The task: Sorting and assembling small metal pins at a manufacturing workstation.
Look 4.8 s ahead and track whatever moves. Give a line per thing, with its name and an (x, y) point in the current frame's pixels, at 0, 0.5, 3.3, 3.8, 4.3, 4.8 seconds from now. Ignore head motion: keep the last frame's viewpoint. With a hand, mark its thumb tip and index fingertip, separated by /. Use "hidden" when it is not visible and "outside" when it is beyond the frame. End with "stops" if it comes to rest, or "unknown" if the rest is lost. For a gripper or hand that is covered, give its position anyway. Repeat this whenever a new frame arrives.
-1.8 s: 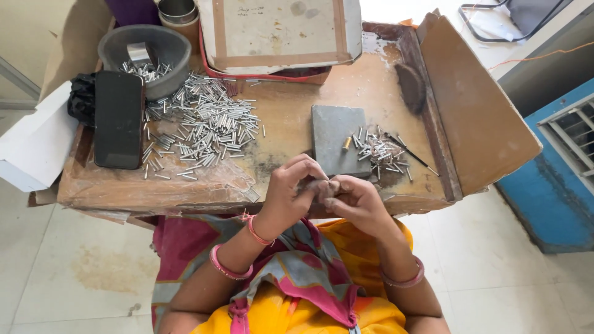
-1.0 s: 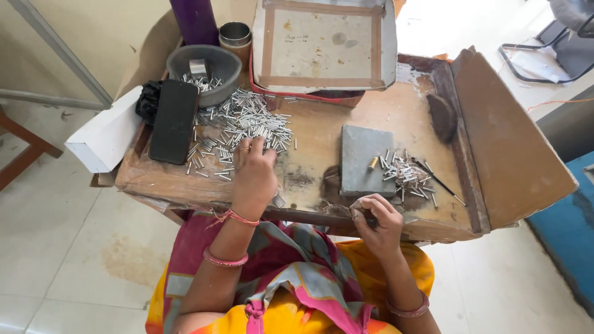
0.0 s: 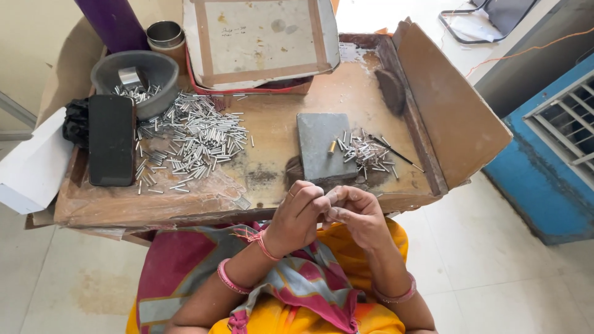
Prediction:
small silver metal pin: (332, 197) (332, 204) hidden hidden hidden (329, 235)
right hand: (336, 208)/(332, 201) (347, 205)/(344, 200) unknown

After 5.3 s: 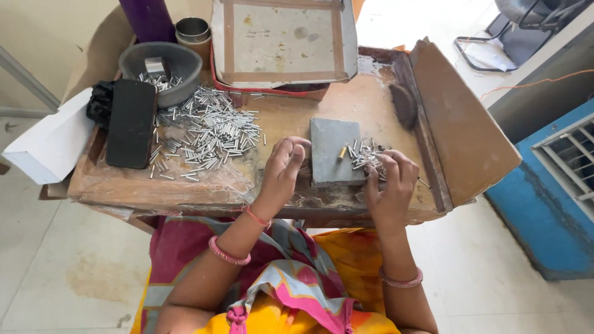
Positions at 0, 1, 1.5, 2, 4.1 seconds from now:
left hand: (304, 149)/(307, 149) (300, 184)/(300, 175) (321, 202)/(326, 186) (325, 200)/(323, 200) (334, 222)/(343, 217)
right hand: (374, 165)/(380, 157) (308, 181)/(309, 175) (332, 197)/(329, 196) (331, 213)/(332, 197) (356, 219)/(352, 215)

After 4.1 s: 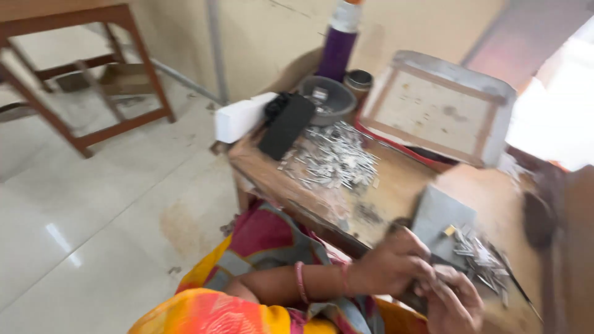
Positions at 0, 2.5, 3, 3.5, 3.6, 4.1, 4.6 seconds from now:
small silver metal pin: hidden hidden hidden hidden (436, 269) (433, 255) hidden

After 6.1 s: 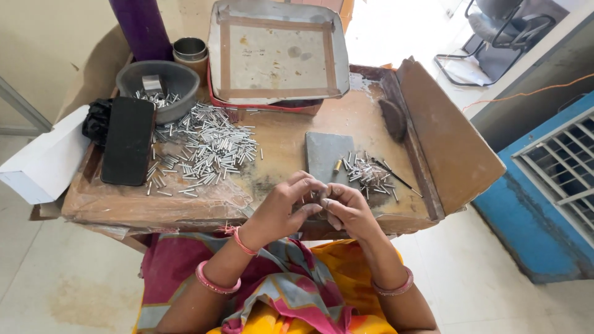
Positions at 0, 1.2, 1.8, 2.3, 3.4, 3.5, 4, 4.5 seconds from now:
small silver metal pin: hidden hidden (335, 203) hidden (339, 212) (341, 216) (346, 220) (343, 221)
left hand: (316, 208)/(319, 190) (235, 177)/(239, 170) (326, 210)/(330, 203) (324, 221)/(330, 210) (332, 221)/(327, 217) (332, 220)/(327, 216) (339, 220)/(334, 221) (338, 221)/(332, 222)
right hand: (326, 200)/(323, 198) (335, 212)/(336, 209) (342, 207)/(338, 207) (338, 221)/(333, 211) (343, 220)/(339, 212) (341, 223)/(340, 208) (351, 224)/(351, 217) (349, 223)/(352, 219)

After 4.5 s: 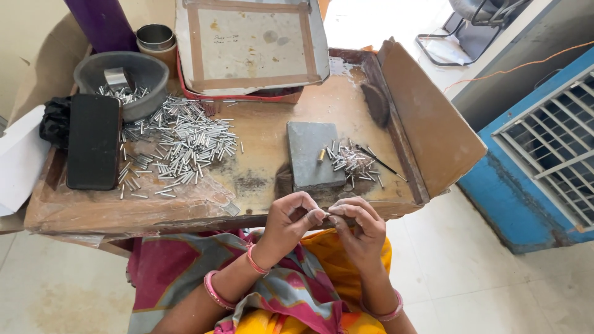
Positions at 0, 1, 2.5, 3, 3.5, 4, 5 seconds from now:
small silver metal pin: hidden hidden (288, 181) (303, 193) (294, 186) (284, 184) hidden
left hand: (322, 214)/(316, 216) (313, 199)/(305, 196) (277, 185)/(280, 179) (297, 198)/(300, 194) (280, 190)/(282, 186) (277, 189)/(276, 190) (263, 186)/(271, 176)
right hand: (333, 216)/(335, 211) (322, 196)/(323, 192) (300, 184)/(300, 174) (307, 205)/(306, 197) (305, 191)/(306, 185) (286, 202)/(289, 183) (307, 204)/(309, 195)

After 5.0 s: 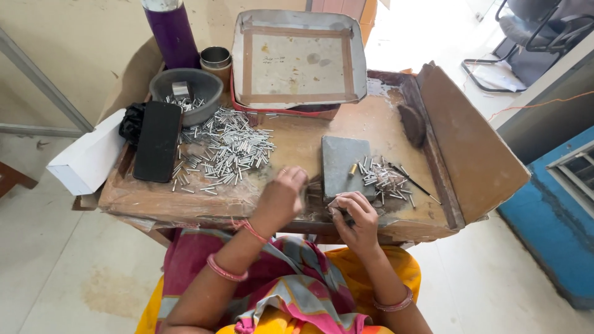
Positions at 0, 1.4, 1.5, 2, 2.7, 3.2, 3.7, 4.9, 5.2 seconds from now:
left hand: (294, 190)/(303, 181) (340, 216)/(333, 213) (339, 217)/(334, 214) (339, 219)/(334, 215) (341, 216)/(337, 218) (344, 219)/(336, 217) (345, 220)/(335, 217) (347, 222)/(339, 227) (349, 221)/(338, 221)
right hand: (335, 210)/(338, 202) (358, 217)/(355, 212) (357, 219)/(354, 213) (352, 219)/(349, 211) (354, 219)/(354, 211) (352, 219)/(355, 213) (352, 222)/(355, 219) (358, 225)/(358, 219) (360, 224)/(360, 217)

